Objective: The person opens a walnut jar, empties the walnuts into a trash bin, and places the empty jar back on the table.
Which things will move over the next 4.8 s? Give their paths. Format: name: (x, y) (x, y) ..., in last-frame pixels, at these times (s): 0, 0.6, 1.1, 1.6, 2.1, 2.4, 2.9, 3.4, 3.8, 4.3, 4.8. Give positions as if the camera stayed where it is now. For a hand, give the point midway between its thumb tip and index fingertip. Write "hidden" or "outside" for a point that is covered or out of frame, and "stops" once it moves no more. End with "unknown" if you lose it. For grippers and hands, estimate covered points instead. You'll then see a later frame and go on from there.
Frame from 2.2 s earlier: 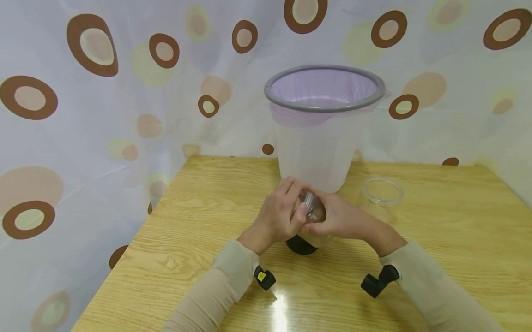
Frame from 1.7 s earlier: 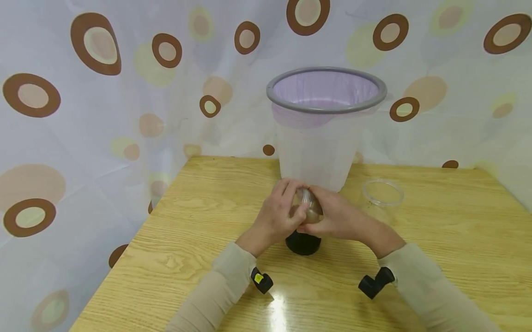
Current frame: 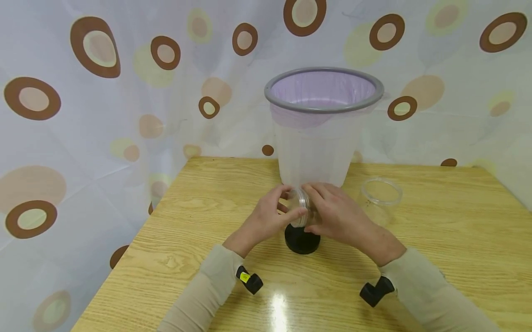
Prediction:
clear plastic jar: (314, 207) (314, 206) (313, 206) (313, 206) (313, 204) (313, 204) (317, 202) (322, 198) (325, 187) (327, 180) (337, 174)
clear round lid: (298, 207) (297, 207) (297, 206) (296, 206) (294, 204) (296, 205) (293, 203) (283, 200) (270, 201) (264, 212) (263, 216)
brown walnuts: hidden hidden hidden hidden hidden hidden hidden hidden (319, 192) (323, 186) (333, 177)
left hand: (305, 198) (308, 204) (305, 200) (308, 204) (303, 193) (305, 199) (304, 199) (294, 191) (282, 193) (275, 203) (274, 211)
right hand: (308, 208) (309, 206) (308, 208) (305, 206) (306, 205) (308, 204) (314, 203) (321, 198) (326, 188) (328, 182) (336, 176)

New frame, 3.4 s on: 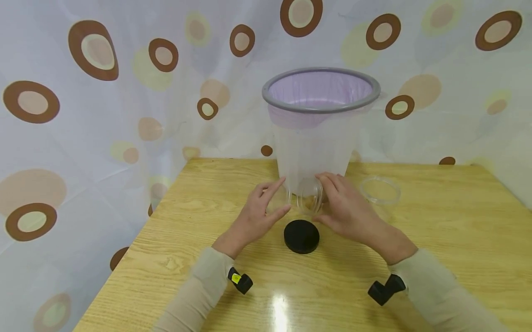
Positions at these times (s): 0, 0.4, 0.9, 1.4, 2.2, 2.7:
clear plastic jar: (320, 197) (323, 187) (325, 180) (335, 173) (356, 152) (367, 133)
clear round lid: (281, 200) (269, 201) (263, 212) (262, 216) stops
brown walnuts: hidden (317, 192) (321, 185) (331, 176) (350, 156) (364, 139)
left hand: (293, 191) (281, 193) (274, 203) (273, 212) (272, 152) (283, 113)
right hand: (319, 198) (324, 187) (326, 182) (334, 175) (352, 153) (363, 133)

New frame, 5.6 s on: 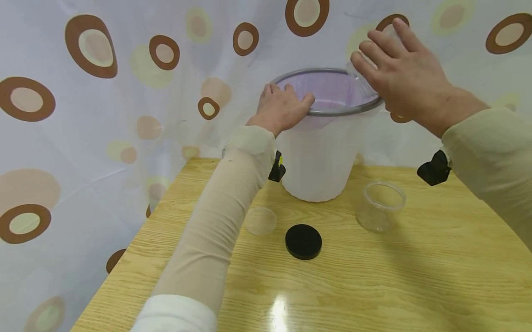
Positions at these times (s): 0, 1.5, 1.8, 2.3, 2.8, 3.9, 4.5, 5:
clear plastic jar: (372, 70) (373, 71) (371, 70) (365, 71) (367, 65) (389, 84) (388, 131) (379, 176)
right hand: (379, 85) (365, 87) (362, 81) (370, 77) (369, 71) (386, 88) (385, 134) (379, 172)

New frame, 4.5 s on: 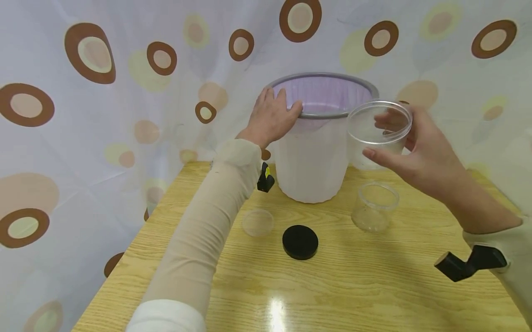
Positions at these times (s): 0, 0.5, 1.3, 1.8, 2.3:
clear plastic jar: (378, 133) (371, 176) (358, 220) (351, 243) (350, 247)
right hand: (375, 135) (371, 172) (358, 214) (354, 234) (353, 237)

